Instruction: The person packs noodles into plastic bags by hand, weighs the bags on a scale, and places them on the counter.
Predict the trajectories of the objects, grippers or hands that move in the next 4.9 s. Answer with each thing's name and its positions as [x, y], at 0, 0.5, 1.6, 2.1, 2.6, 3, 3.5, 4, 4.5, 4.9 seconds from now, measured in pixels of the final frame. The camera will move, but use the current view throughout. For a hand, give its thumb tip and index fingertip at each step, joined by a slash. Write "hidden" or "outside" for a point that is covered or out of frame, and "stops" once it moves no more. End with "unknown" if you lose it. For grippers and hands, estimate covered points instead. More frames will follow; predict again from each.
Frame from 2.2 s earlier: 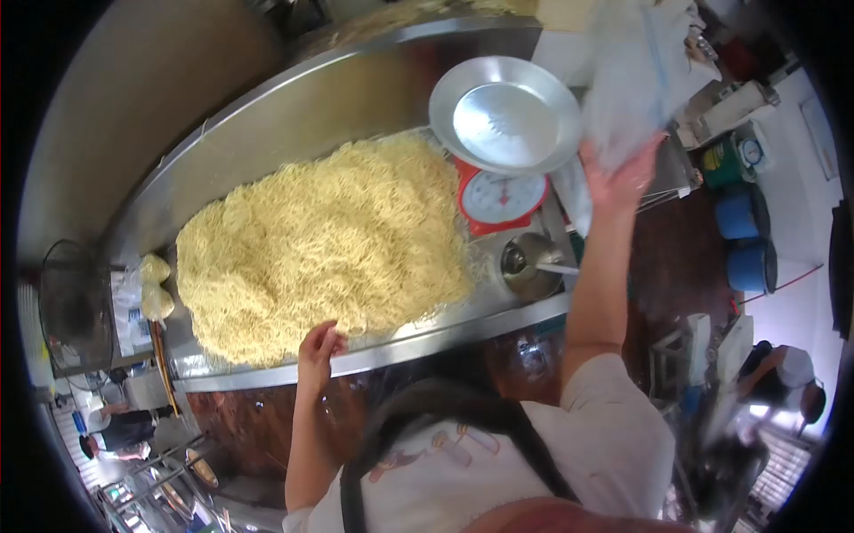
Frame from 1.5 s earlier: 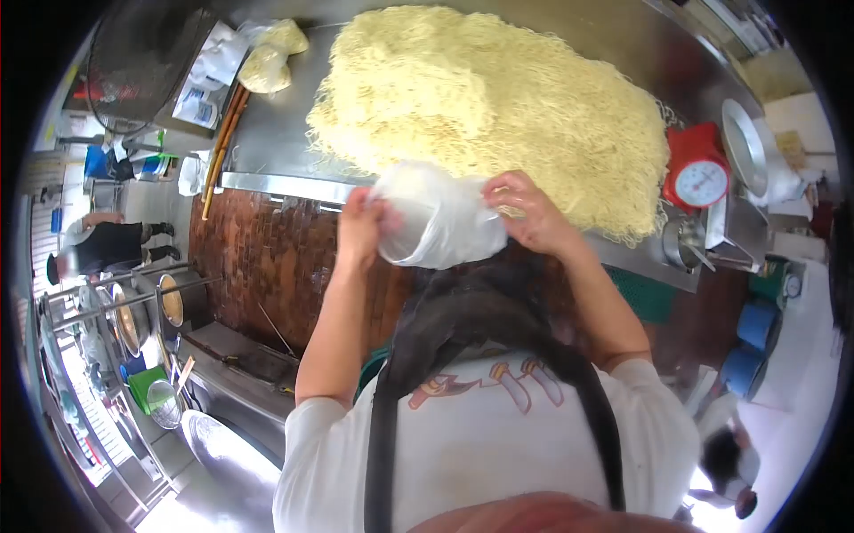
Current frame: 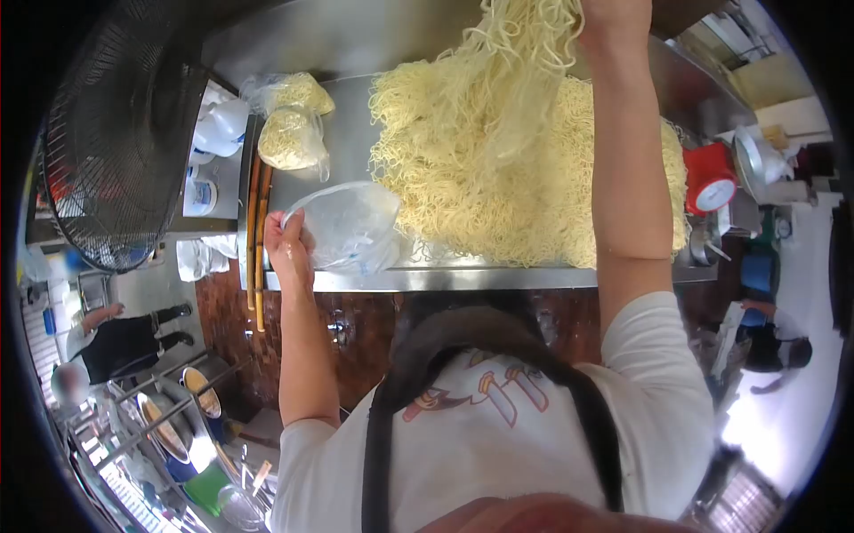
clear plastic bag: [347, 227] [348, 253] [380, 127] [356, 184] [362, 196] [371, 208] [394, 206] [370, 213] [349, 212] [344, 207]
handful of yellow noodles: [520, 60] [489, 136] [384, 125] [357, 183] [363, 196] [379, 199] hidden hidden hidden hidden
left hand: [300, 212]/[289, 222] [309, 230]/[299, 238] [401, 211]/[401, 199] [366, 221]/[366, 217] [388, 222]/[383, 219] [361, 216]/[359, 218] [398, 213]/[387, 193] [367, 215]/[366, 188] [334, 207]/[344, 181] [382, 236]/[363, 218]
right hand: outside [479, 151]/[487, 120] [371, 140]/[364, 119] [386, 199]/[375, 190] [397, 201]/[383, 182] [411, 203]/[391, 187] [428, 216]/[407, 193] [433, 187]/[422, 163] [576, 113]/[575, 95] [428, 199]/[409, 196]

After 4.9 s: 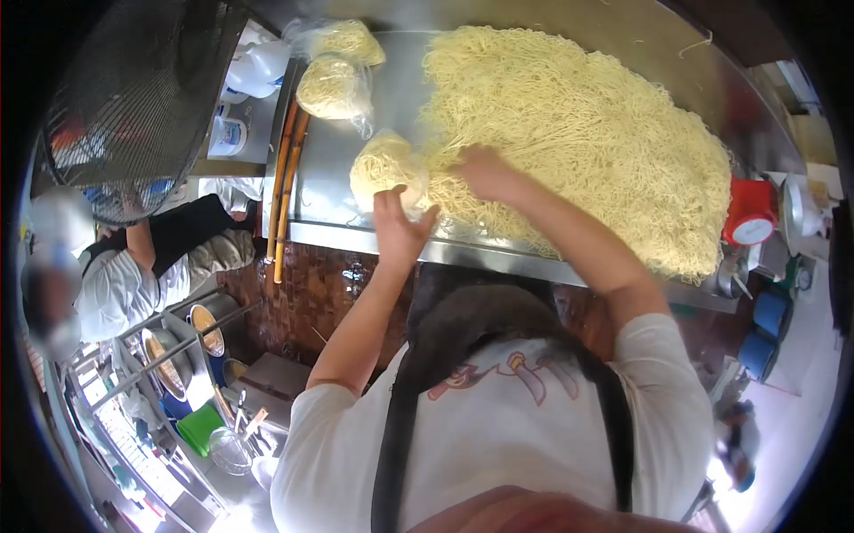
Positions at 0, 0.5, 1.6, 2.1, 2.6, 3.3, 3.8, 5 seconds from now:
clear plastic bag: [387, 169] [367, 178] [415, 184] [417, 188] [401, 186] [391, 187] [389, 185] [394, 196]
left hand: [424, 207]/[406, 184] [394, 180]/[386, 181] [438, 218]/[433, 168] [439, 216]/[435, 166] [418, 222]/[419, 183] [401, 220]/[405, 192] [393, 222]/[399, 194] [400, 206]/[403, 191]
right hand: [477, 174]/[457, 167] [402, 187]/[402, 174] [471, 213]/[462, 195] [469, 218]/[466, 202] [448, 221]/[454, 205] [440, 228]/[447, 208] [439, 228]/[447, 209] [441, 232]/[442, 202]

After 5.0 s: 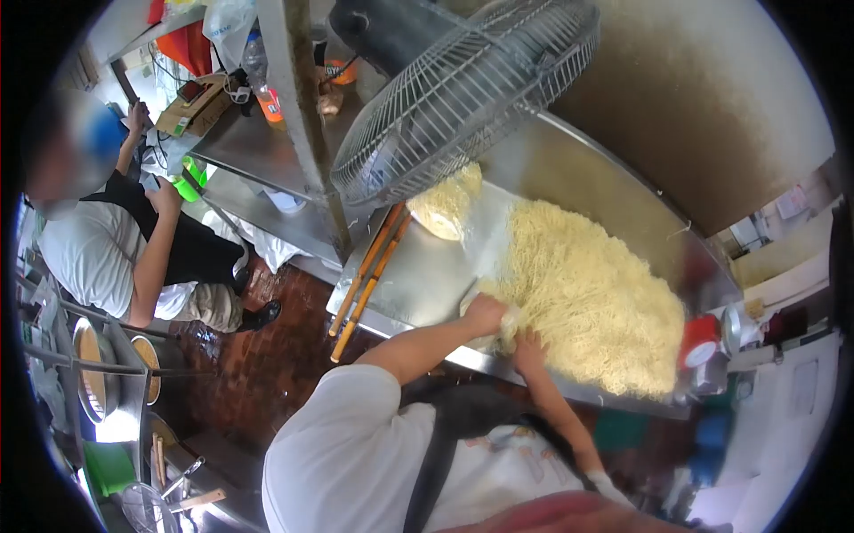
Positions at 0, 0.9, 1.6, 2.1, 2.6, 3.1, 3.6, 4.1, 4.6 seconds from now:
clear plastic bag: [491, 314] [494, 320] [484, 291] [498, 304] [497, 313] [491, 313] stops
left hand: [494, 324]/[499, 313] [509, 308]/[510, 299] [469, 302]/[474, 283] [495, 284]/[497, 287] [499, 286]/[497, 295] [485, 283]/[483, 293] [494, 281]/[494, 278] [498, 308]/[500, 298] [492, 306]/[500, 294]
right hand: [516, 350]/[521, 328] [541, 308]/[538, 294] [592, 303]/[596, 291] [502, 292]/[502, 277] [499, 323]/[503, 304] [506, 331]/[513, 312] [504, 324]/[511, 298] [532, 301]/[535, 291] [632, 271]/[631, 274]

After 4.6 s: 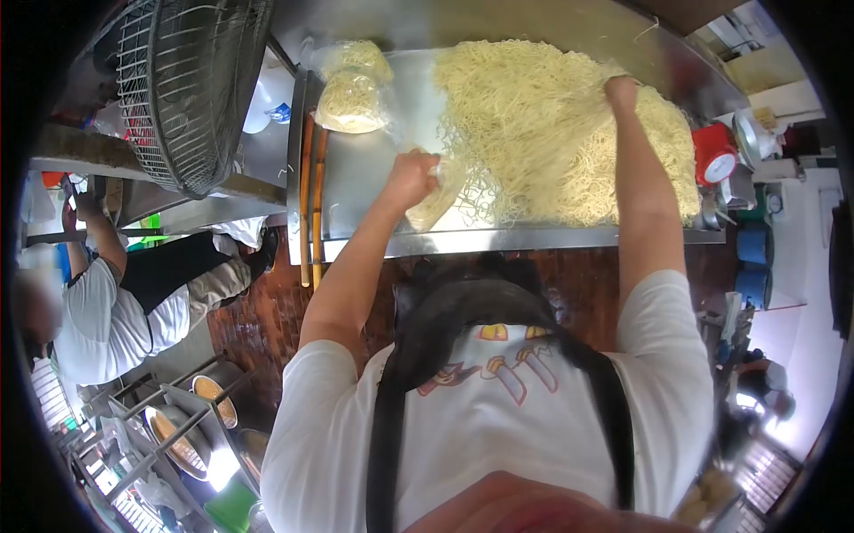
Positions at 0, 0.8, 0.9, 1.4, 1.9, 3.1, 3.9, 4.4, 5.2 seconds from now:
clear plastic bag: [434, 191] [432, 169] [457, 171] [567, 198] [682, 213] [771, 167] [781, 168] [479, 76] [359, 151]
left hand: [434, 183]/[438, 166] [442, 151]/[444, 154] [474, 145]/[477, 149] [611, 170]/[612, 179] [725, 193]/[722, 199] [784, 145]/[777, 137] [785, 126]/[784, 128] [511, 47]/[521, 36] [689, 204]/[688, 199]
right hand: [601, 83]/[603, 87] [473, 173]/[467, 169] [483, 157]/[474, 158] [604, 171]/[600, 167] [707, 204]/[706, 198] [742, 243]/[746, 233] [727, 229]/[726, 220] [711, 202]/[708, 192] [736, 206]/[734, 200]

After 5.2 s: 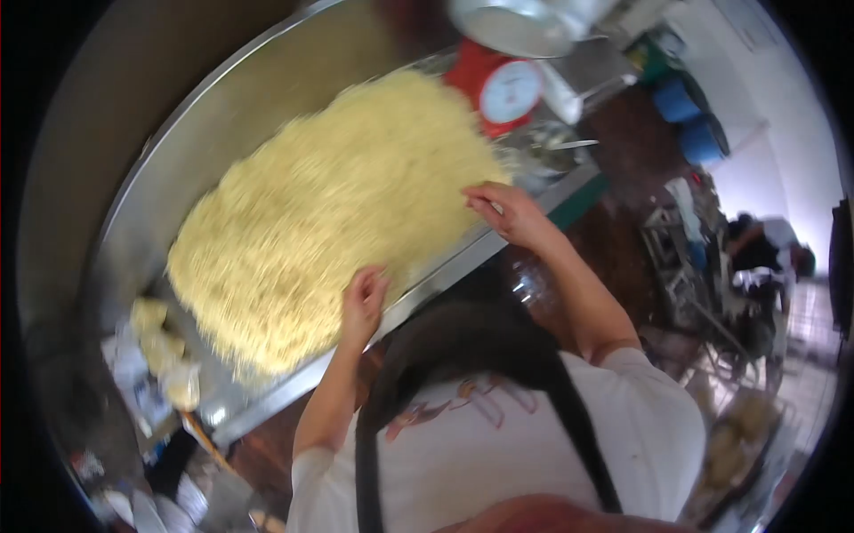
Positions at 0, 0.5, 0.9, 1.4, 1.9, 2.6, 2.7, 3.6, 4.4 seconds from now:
clear plastic bag: hidden hidden hidden outside outside [445, 244] [395, 345] [291, 457] [156, 344]
handful of yellow noodles: hidden hidden hidden hidden hidden hidden hidden [234, 333] [116, 395]
left hand: [381, 279]/[380, 270] [502, 202]/[496, 197] [512, 186]/[505, 181] [510, 204]/[504, 201] [494, 229]/[490, 227] [357, 410]/[370, 375] [327, 432]/[345, 392] [274, 470]/[271, 467] [131, 352]/[131, 346]
right hand: [478, 206]/[473, 192] [605, 6]/[612, 3] outside outside outside [466, 280]/[449, 270] [413, 341]/[397, 340] [240, 336]/[227, 338] [89, 390]/[78, 370]

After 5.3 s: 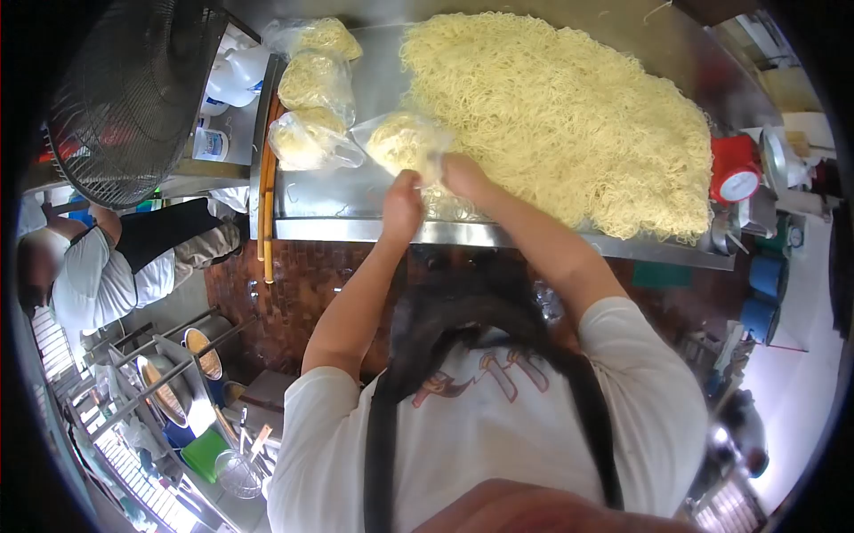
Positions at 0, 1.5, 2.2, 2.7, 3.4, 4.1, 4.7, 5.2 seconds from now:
clear plastic bag: [400, 144] [387, 140] [379, 163] [390, 184] [403, 189] [392, 187] [401, 182] [407, 184]
handful of yellow noodles: [402, 143] [411, 133] [384, 158] hidden hidden hidden hidden hidden
left hand: [418, 183]/[414, 177] [376, 136]/[392, 107] [414, 181]/[410, 164] [400, 142]/[398, 143] [402, 145]/[402, 146] [406, 155]/[407, 158] [416, 160]/[417, 162] [391, 148]/[385, 134]
right hand: [440, 170]/[432, 156] [529, 137]/[530, 105] [448, 162]/[437, 149] [436, 167]/[422, 144] [432, 173]/[423, 146] [418, 163]/[411, 153] [431, 165]/[431, 156] [449, 168]/[449, 159]

